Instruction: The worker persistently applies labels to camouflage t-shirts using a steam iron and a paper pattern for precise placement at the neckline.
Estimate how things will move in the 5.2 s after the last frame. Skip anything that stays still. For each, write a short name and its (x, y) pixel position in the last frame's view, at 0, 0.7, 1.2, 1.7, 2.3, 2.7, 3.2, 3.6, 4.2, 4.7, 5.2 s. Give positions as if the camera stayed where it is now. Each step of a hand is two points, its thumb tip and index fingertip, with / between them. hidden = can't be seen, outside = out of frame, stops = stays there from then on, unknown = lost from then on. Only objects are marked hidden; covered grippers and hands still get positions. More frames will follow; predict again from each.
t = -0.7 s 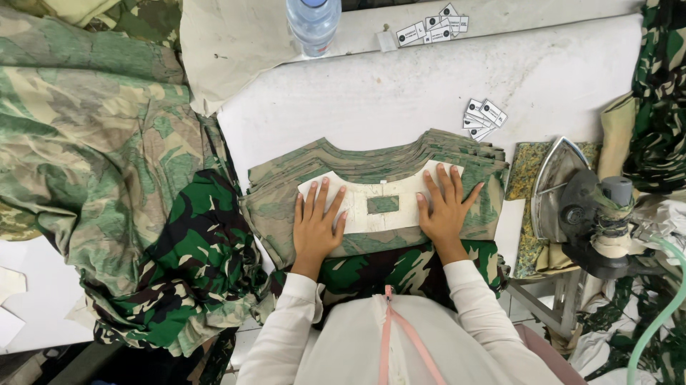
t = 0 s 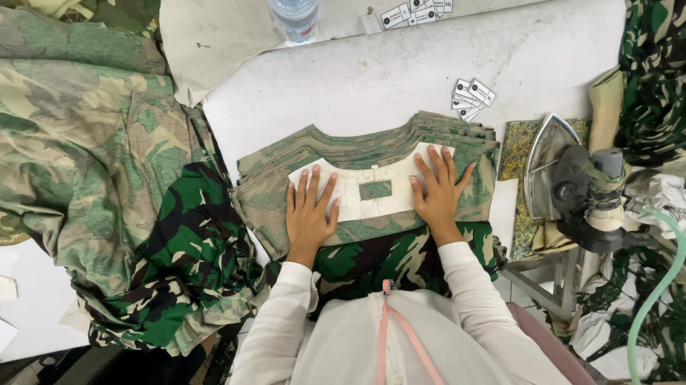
single white label: hidden hidden hidden hidden hidden hidden hidden hidden (424, 82) (373, 190) (375, 191)
small pile of white labels: (472, 98) (474, 92) (419, 91) (408, 91) (422, 86) (423, 90) (433, 87) (426, 87) (420, 87) (437, 93) (437, 93)
left hand: (339, 199)/(337, 175) (342, 204)/(339, 179) (338, 204)/(335, 179) (335, 201)/(332, 176) (334, 202)/(332, 176) (333, 201)/(331, 176) (333, 201)/(331, 175) (333, 199)/(331, 173) (333, 199)/(332, 173) (343, 204)/(335, 175) (348, 208)/(365, 194)
right hand: (410, 176)/(414, 156) (475, 109)/(491, 74) (418, 107)/(434, 76) (412, 103)/(416, 76) (418, 102)/(427, 74) (406, 105)/(419, 84) (437, 101)/(444, 89) (414, 104)/(422, 93) (407, 92)/(420, 87) (379, 183)/(377, 176) (378, 189)/(396, 175)

